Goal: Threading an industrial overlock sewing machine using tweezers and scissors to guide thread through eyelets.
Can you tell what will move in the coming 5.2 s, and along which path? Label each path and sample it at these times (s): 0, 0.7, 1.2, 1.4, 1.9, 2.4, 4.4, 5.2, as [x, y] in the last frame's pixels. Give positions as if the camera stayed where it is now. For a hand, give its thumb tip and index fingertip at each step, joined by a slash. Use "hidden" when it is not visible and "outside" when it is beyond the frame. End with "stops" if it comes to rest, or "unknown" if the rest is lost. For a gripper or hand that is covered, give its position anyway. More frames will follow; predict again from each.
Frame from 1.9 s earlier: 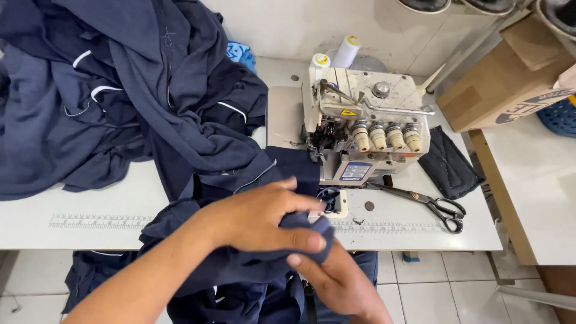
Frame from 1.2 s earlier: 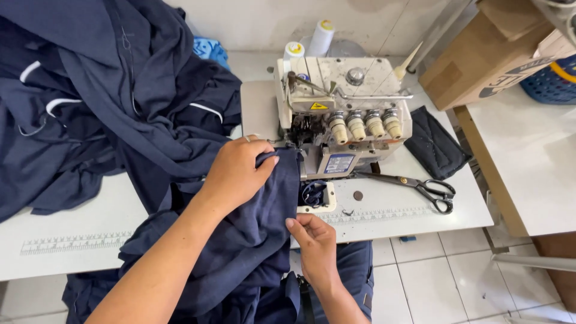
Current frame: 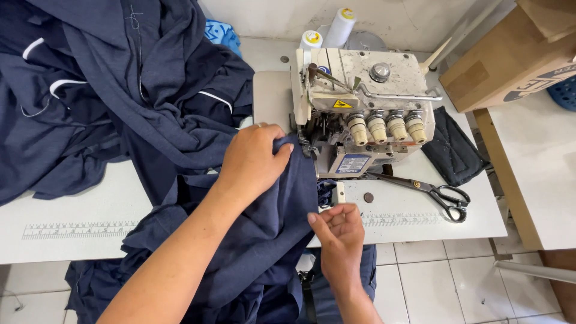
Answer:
navy shirt with white piping: [256, 225] [240, 220] [250, 238] [250, 233] [252, 225] [255, 226] [261, 233] [272, 234]
left hand: [289, 146]/[283, 142] [211, 291]/[213, 286] outside outside [307, 295]/[294, 295] [311, 169]/[284, 120] outside [315, 168]/[290, 138]
right hand: [313, 216]/[332, 215] [277, 263]/[274, 251] [302, 311]/[283, 305] [308, 307]/[297, 321] [295, 300]/[285, 310] [301, 247]/[285, 250] [313, 317]/outside [307, 268]/[294, 273]

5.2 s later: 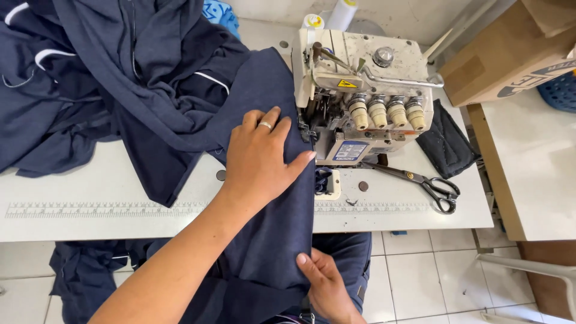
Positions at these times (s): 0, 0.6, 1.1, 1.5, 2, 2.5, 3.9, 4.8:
navy shirt with white piping: [265, 221] [258, 204] [213, 252] [217, 234] [212, 232] [191, 215] [176, 181] [190, 201]
black tailor's scissors: [418, 179] [418, 179] [418, 179] [418, 179] [418, 179] [418, 179] [403, 220] [400, 201]
left hand: [311, 154]/[286, 123] [234, 302]/[230, 266] outside [103, 236]/[111, 242] [76, 210]/[74, 233] [10, 66]/[19, 96] [265, 122]/[259, 102] [178, 187]/[174, 151]
right hand: [300, 256]/[286, 260] [269, 291]/[261, 276] unknown

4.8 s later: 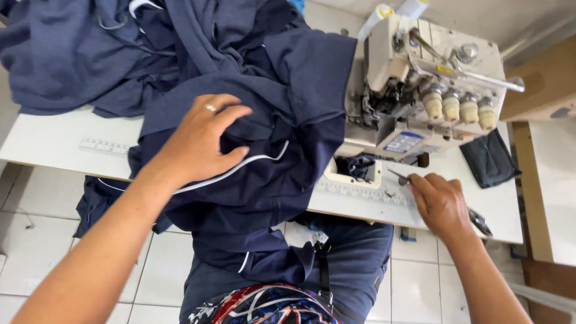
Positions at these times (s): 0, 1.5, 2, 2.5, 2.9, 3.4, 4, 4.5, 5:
navy shirt with white piping: [252, 162] [333, 234] [263, 157] [197, 151] [203, 177] [218, 171] [246, 145] [248, 146] [258, 161]
black tailor's scissors: [441, 200] hidden hidden hidden [449, 191] stops
left hand: [244, 147]/[246, 113] [376, 189]/[292, 187] [137, 86]/[112, 70] [53, 246]/[51, 198] [290, 293]/[265, 306] [292, 257]/[293, 231] [348, 123]/[321, 131] [347, 110]/[323, 119] [306, 247]/[338, 212]
right hand: [410, 187]/[411, 179] [369, 198]/[389, 166] [545, 277]/[533, 249] unknown

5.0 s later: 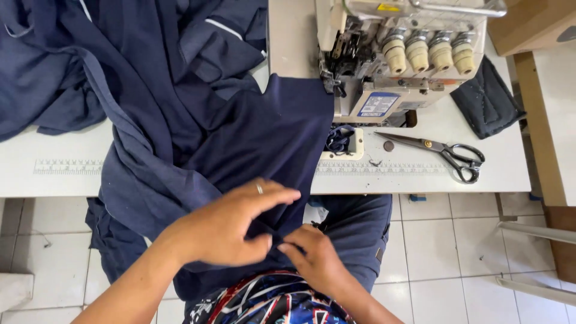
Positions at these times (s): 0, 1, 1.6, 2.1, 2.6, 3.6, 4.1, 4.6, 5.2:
navy shirt with white piping: [207, 153] [267, 184] [239, 157] [244, 161] [252, 163] [219, 133] [239, 139] [246, 145] [213, 130]
left hand: [265, 239]/[299, 195] [339, 77]/[312, 91] [307, 76]/[312, 78] [307, 83]/[307, 88] [311, 90]/[302, 101] [316, 83]/[317, 57] [207, 173]/[167, 127] [274, 97]/[258, 49] [338, 104]/[316, 60]
right hand: [279, 246]/[281, 247] [182, 236]/[217, 246] [286, 174]/[284, 176] [313, 176]/[316, 178] [323, 180]/[328, 183] [329, 135]/[338, 137] [320, 159]/[323, 168] [318, 161]/[322, 169] [328, 142]/[335, 131]

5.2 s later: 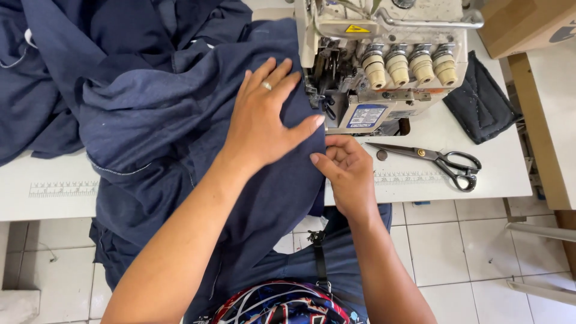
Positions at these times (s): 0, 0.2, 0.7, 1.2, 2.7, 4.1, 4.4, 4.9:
navy shirt with white piping: [198, 148] [190, 146] [214, 150] [221, 157] [225, 154] [237, 160] [239, 164] [253, 182]
left hand: [321, 119]/[298, 75] [317, 115]/[299, 58] [310, 265]/[294, 240] [335, 313]/[321, 303] [338, 258]/[334, 247] [339, 262]/[344, 260] [339, 261]/[346, 258] [283, 136]/[275, 130]
right hand: [315, 155]/[322, 143] [302, 170]/[300, 169] [314, 220]/[302, 221] [316, 248]/[312, 252] [350, 214]/[346, 207] [339, 266]/[333, 259] [354, 274]/[340, 260] [348, 279]/[341, 284]

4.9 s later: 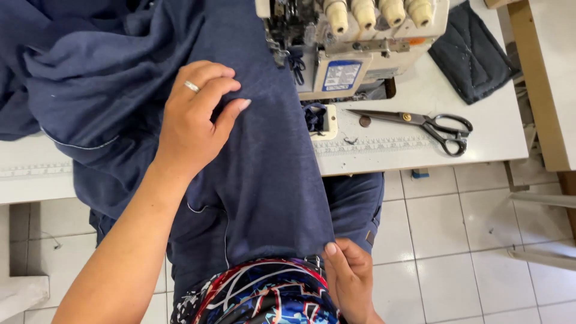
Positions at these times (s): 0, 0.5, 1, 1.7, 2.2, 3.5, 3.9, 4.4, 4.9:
navy shirt with white piping: [220, 148] [211, 140] [212, 143] [156, 99] [145, 68] [199, 92] [155, 79] [127, 94] [81, 121]
black tailor's scissors: [418, 120] [418, 120] [418, 120] [418, 120] [418, 120] [418, 120] [418, 120] [412, 137] [385, 136]
left hand: [244, 94]/[235, 87] [234, 89]/[225, 95] [233, 83]/[227, 85] [259, 37]/[239, 1] [248, 27]/[242, 40] [252, 33]/outside [240, 22]/outside [207, 51]/[203, 73] [229, 205]/[217, 202]
right hand: [331, 246]/[323, 252] [322, 261]/[315, 261] [319, 251]/[315, 260] [298, 205]/[285, 208] [293, 158]/[288, 167] unknown

